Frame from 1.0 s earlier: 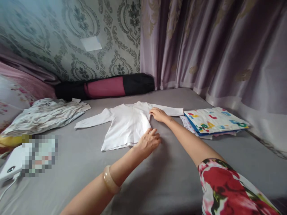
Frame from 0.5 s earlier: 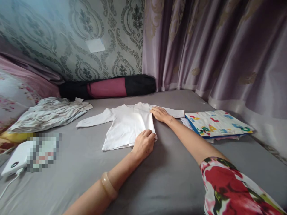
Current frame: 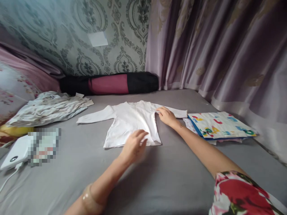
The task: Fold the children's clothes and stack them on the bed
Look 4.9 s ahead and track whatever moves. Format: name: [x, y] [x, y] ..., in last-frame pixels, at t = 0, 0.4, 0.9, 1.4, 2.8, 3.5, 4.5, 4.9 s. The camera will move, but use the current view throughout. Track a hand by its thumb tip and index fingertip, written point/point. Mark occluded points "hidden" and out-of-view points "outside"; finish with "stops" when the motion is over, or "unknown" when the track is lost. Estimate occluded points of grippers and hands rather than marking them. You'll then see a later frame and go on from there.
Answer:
left hand: [145, 139]/[148, 135] [106, 137]/[104, 138] [109, 129]/[105, 132] [109, 144]/[106, 142] [111, 108]/[113, 107] [106, 110]/[105, 111] [126, 110]/[127, 109] [131, 117]/[129, 112]
right hand: [160, 113]/[156, 113] [156, 133]/[160, 136] [157, 127]/[159, 128] [160, 137]/[161, 134] [147, 103]/[146, 105] [149, 104]/[150, 104] [138, 109]/[139, 104] [134, 118]/[135, 112]

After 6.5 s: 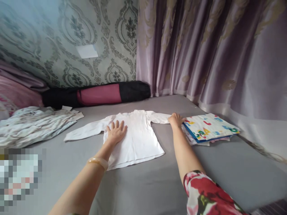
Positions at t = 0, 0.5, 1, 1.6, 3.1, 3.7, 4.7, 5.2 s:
left hand: [126, 126]/[123, 122] [139, 121]/[141, 117] [150, 120]/[148, 113] [154, 123]/[148, 113] [116, 117]/[117, 115] [120, 125]/[124, 118] [121, 124]/[122, 121] [121, 123]/[121, 121]
right hand: [173, 116]/[173, 115] [170, 113]/[169, 111] [177, 106]/[176, 104] [162, 99]/[164, 98] [119, 117]/[119, 121] [124, 123]/[126, 117] [139, 116]/[143, 111] [135, 115]/[137, 110]

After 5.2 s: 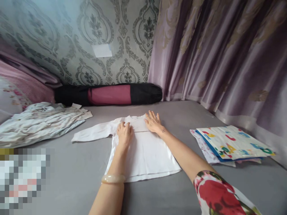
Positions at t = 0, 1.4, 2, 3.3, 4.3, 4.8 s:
left hand: [131, 128]/[130, 125] [101, 123]/[100, 122] [102, 125]/[100, 124] [130, 130]/[131, 129] [90, 133]/[81, 134] [84, 136]/[72, 137]
right hand: [146, 120]/[147, 114] [125, 125]/[126, 120] [120, 124]/[121, 120] [149, 152]/[145, 140] [151, 152]/[147, 149] [127, 130]/[124, 132]

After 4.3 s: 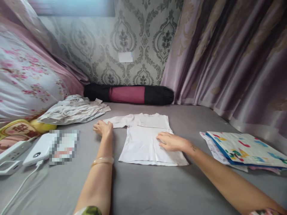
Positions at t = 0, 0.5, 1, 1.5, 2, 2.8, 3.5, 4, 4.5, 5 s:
left hand: [109, 123]/[103, 122] [104, 124]/[95, 124] [99, 116]/[100, 114] [104, 108]/[104, 104] [138, 110]/[139, 109] [134, 123]/[134, 117] [142, 119]/[142, 115] [145, 121]/[144, 118] [144, 121]/[139, 118] [144, 119]/[138, 117]
right hand: [161, 145]/[157, 143] [140, 124]/[137, 125] [130, 121]/[131, 119] [125, 124]/[129, 115] [152, 113]/[145, 116] [159, 120]/[158, 116] [148, 119]/[147, 115] [147, 122]/[145, 118] [150, 121]/[153, 117] [157, 119]/[160, 116]

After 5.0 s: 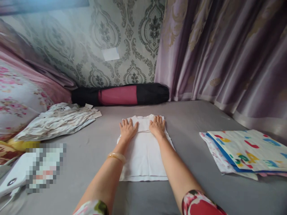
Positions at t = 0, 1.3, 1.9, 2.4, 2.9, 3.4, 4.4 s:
white long-sleeved child's shirt: [144, 145] [144, 145] [144, 145] [144, 145] [144, 146] [144, 150] [144, 130]
left hand: [138, 123]/[131, 120] [139, 124]/[136, 121] [131, 134]/[129, 127] [118, 139]/[117, 142] [120, 141]/[117, 141] [116, 178]/[121, 168] [121, 123]/[124, 123]
right hand: [152, 121]/[156, 116] [142, 124]/[142, 119] [151, 130]/[149, 124] [168, 130]/[166, 127] [169, 142]/[170, 136] [183, 179]/[173, 168] [167, 121]/[166, 122]

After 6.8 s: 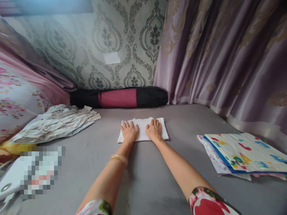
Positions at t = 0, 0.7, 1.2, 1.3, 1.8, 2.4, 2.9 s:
left hand: [137, 126]/[131, 123] [132, 129]/[129, 124] [134, 126]/[131, 122] [135, 127]/[132, 123] [135, 127]/[133, 124] [132, 126]/[129, 123] [140, 128]/[138, 123]
right hand: [148, 125]/[152, 120] [155, 126]/[157, 120] [151, 124]/[153, 119] [150, 125]/[152, 120] [150, 125]/[152, 120] [154, 124]/[157, 119] [146, 127]/[147, 121]

